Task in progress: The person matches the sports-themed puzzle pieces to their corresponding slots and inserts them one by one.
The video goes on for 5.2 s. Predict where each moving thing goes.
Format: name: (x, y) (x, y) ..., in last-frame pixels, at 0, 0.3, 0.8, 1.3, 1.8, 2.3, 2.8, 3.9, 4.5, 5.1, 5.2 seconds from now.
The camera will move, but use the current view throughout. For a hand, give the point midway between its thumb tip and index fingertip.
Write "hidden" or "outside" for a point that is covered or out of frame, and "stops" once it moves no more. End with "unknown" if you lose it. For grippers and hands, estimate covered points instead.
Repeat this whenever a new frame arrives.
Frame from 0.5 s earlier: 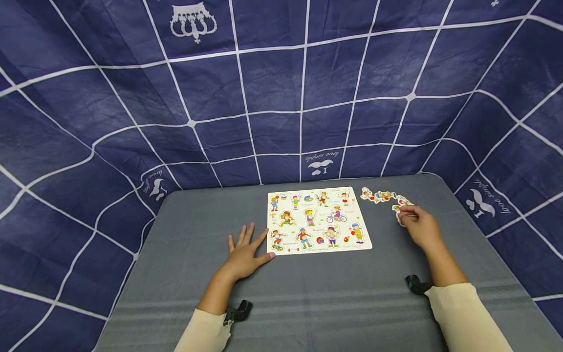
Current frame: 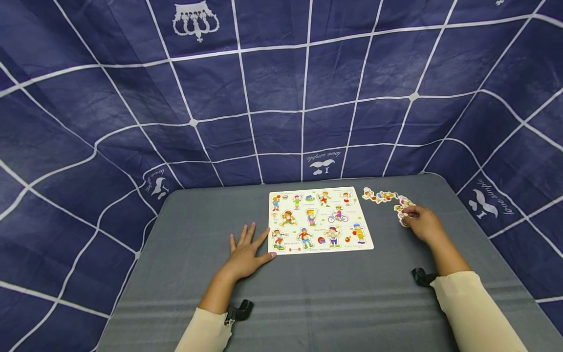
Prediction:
cyclist puzzle piece: (403, 214) (403, 214) (403, 214) (401, 214) (392, 211) (380, 209) (371, 209) (345, 213) (337, 215) stops
right hand: (404, 217) (406, 217) (407, 217) (403, 216) (395, 211) (384, 210) (373, 209) (346, 214) (338, 216) stops

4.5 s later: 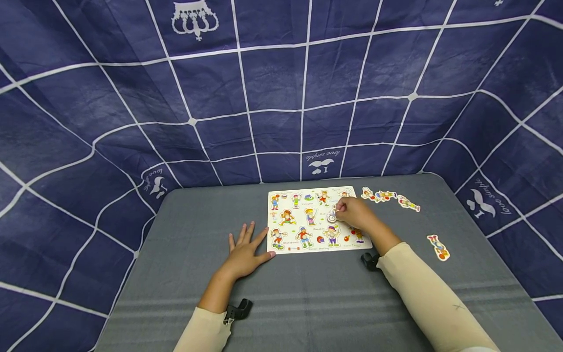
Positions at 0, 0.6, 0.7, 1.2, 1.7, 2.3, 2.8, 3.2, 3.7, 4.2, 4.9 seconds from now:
right hand: (337, 216) (334, 216) (334, 216) (336, 216) (336, 216) (339, 214) (354, 212) (369, 212) (389, 215) (412, 223) (437, 236)

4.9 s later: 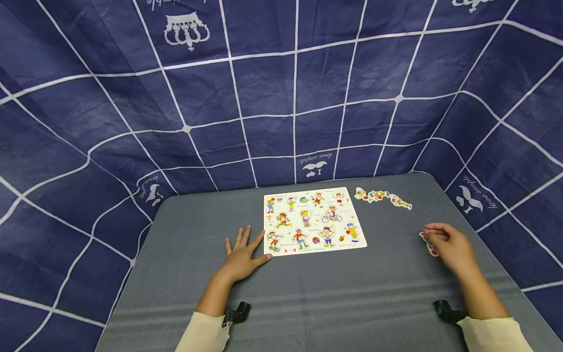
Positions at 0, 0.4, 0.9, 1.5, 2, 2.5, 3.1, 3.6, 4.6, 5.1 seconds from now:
basketball player puzzle piece: (430, 244) (430, 244) (430, 244) (429, 244) (426, 237) (418, 229) (401, 224) (385, 218) (364, 212) (351, 209)
right hand: (428, 232) (433, 240) (434, 244) (434, 244) (430, 238) (421, 231) (403, 226) (388, 220) (365, 213) (350, 210)

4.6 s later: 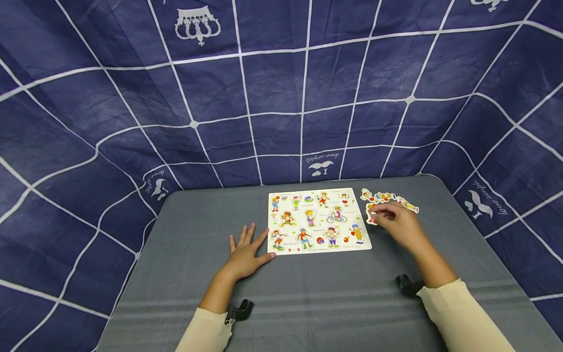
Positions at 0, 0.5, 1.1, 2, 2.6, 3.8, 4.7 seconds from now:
basketball player puzzle piece: (371, 214) (357, 210) (336, 208) (307, 207) (288, 206) (276, 204) (276, 204)
right hand: (371, 215) (356, 211) (334, 210) (302, 208) (285, 206) (272, 206) (272, 205)

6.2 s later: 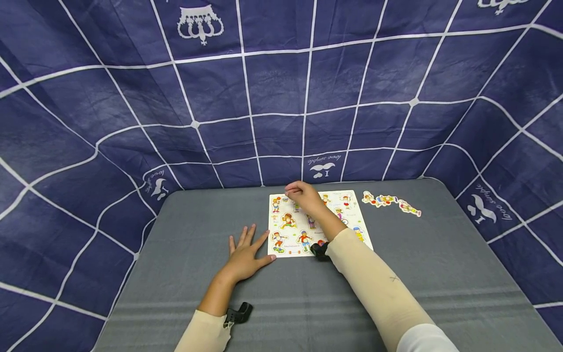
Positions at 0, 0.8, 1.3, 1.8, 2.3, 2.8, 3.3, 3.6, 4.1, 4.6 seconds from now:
right hand: (282, 192) (310, 188) (329, 190) (349, 192) (368, 191) (370, 196) (371, 200) (371, 201) (370, 199) (367, 197)

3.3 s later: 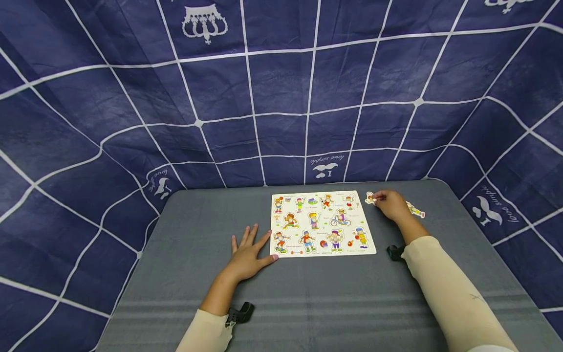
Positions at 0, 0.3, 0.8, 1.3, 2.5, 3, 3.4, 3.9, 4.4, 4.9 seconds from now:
table tennis player puzzle piece: (371, 198) (371, 198) (371, 197) (369, 196) (352, 199) stops
right hand: (374, 201) (374, 201) (373, 199) (370, 197) (351, 199) (349, 202) (348, 202) (348, 202) (349, 199) (359, 195)

